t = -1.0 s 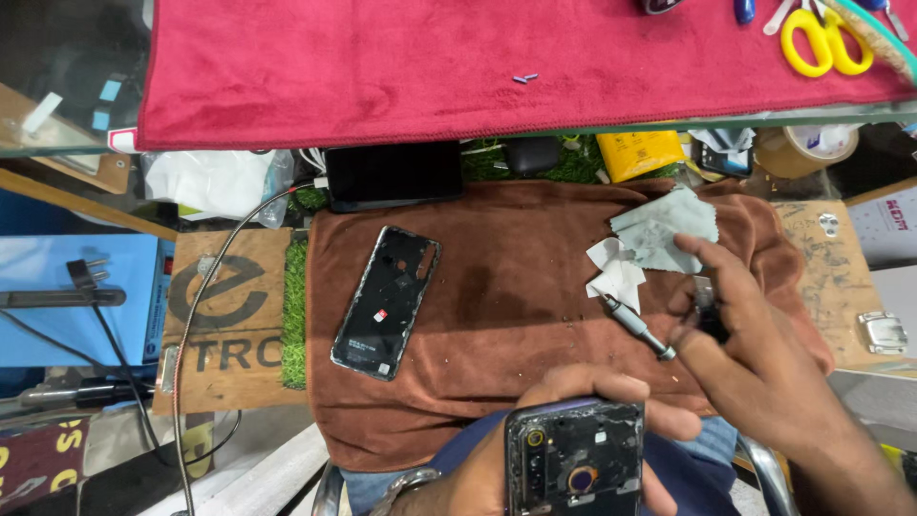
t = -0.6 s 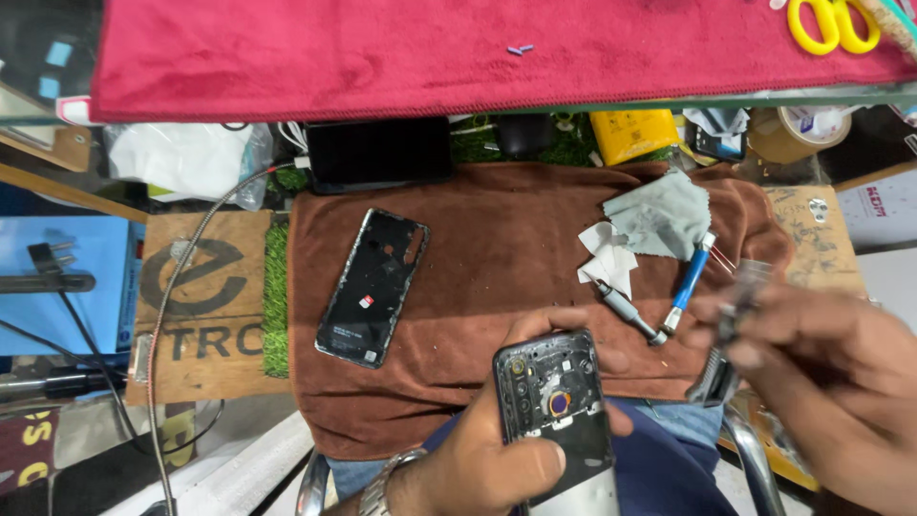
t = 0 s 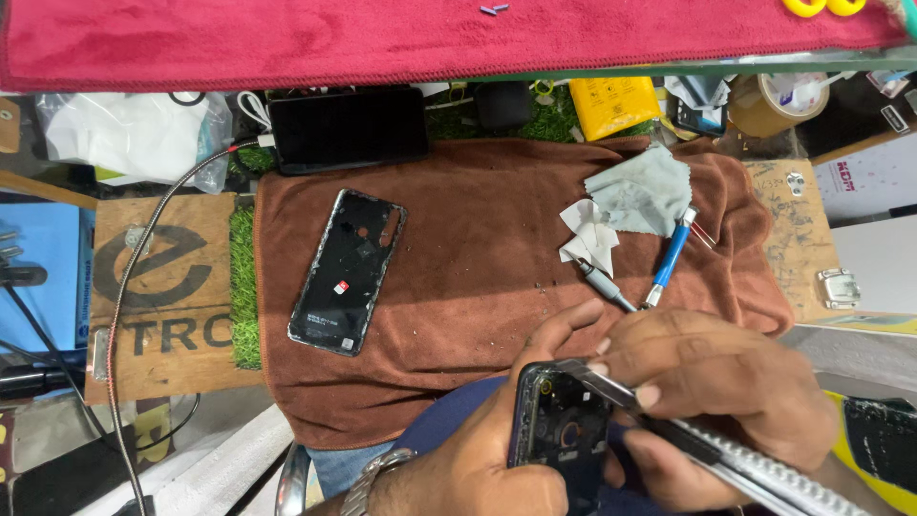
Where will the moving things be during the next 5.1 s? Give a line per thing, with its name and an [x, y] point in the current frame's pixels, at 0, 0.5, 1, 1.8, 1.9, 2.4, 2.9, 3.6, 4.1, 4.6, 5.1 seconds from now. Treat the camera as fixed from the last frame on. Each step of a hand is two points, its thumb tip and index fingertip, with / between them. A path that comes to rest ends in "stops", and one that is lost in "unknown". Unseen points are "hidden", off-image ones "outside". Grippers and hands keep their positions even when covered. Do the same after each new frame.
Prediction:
purple smartphone with its back cover off: [562, 451] [550, 446] [564, 453] [588, 462] [590, 460] [527, 431] [514, 429] [510, 429] [492, 431] [498, 425] [504, 430]
silver utility knife with checkered grip: [724, 451] [679, 452] [644, 484] [687, 491] [696, 489] [735, 435] [689, 449] [694, 415] [622, 481] [650, 464] [685, 371]
left hand: [548, 487]/[582, 313] [539, 475]/[572, 294] [558, 490]/[557, 309] [568, 494]/[563, 310] [569, 489]/[571, 307] [499, 307]/[601, 322] [507, 311]/[592, 368] [514, 309]/[585, 366] [528, 308]/[581, 373] [505, 297]/[577, 339] [496, 296]/[564, 366]
right hand: [629, 440]/[650, 388] [579, 441]/[621, 407] [582, 440]/[637, 456] [635, 435]/[688, 442] [639, 431]/[688, 436] [632, 396]/[672, 370] [576, 413]/[614, 392] [591, 353]/[635, 340] [528, 456]/[568, 429] [542, 430]/[578, 411] [609, 325]/[638, 310]

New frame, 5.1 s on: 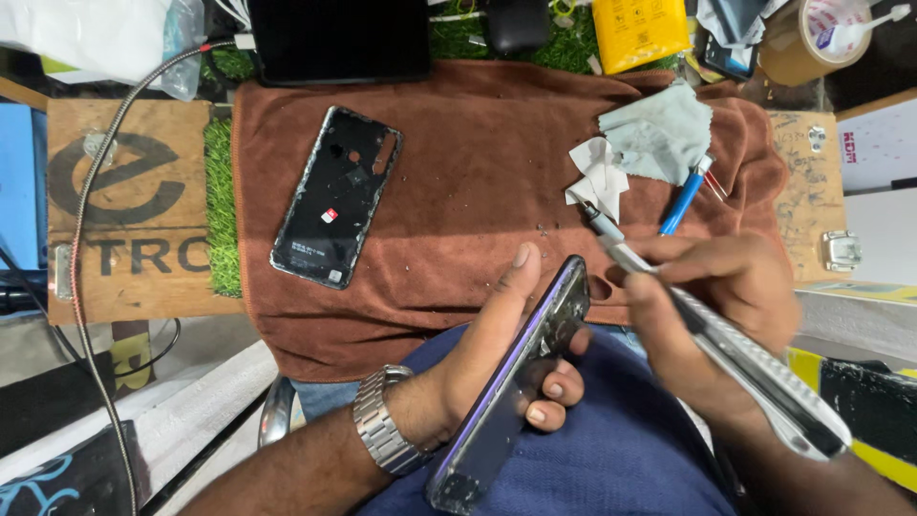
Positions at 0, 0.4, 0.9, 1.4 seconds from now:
purple smartphone with its back cover off: [512, 386] [491, 355] [506, 332] [628, 396]
silver utility knife with checkered grip: [719, 337] [567, 466] [715, 230] [708, 193]
left hand: [513, 246]/[580, 325] [484, 234]/[578, 274] [446, 228]/[485, 228] [470, 261]/[682, 232]
right hand: [641, 283]/[673, 270] [534, 511]/[519, 431] [695, 211]/[713, 191] [785, 166]/[756, 180]

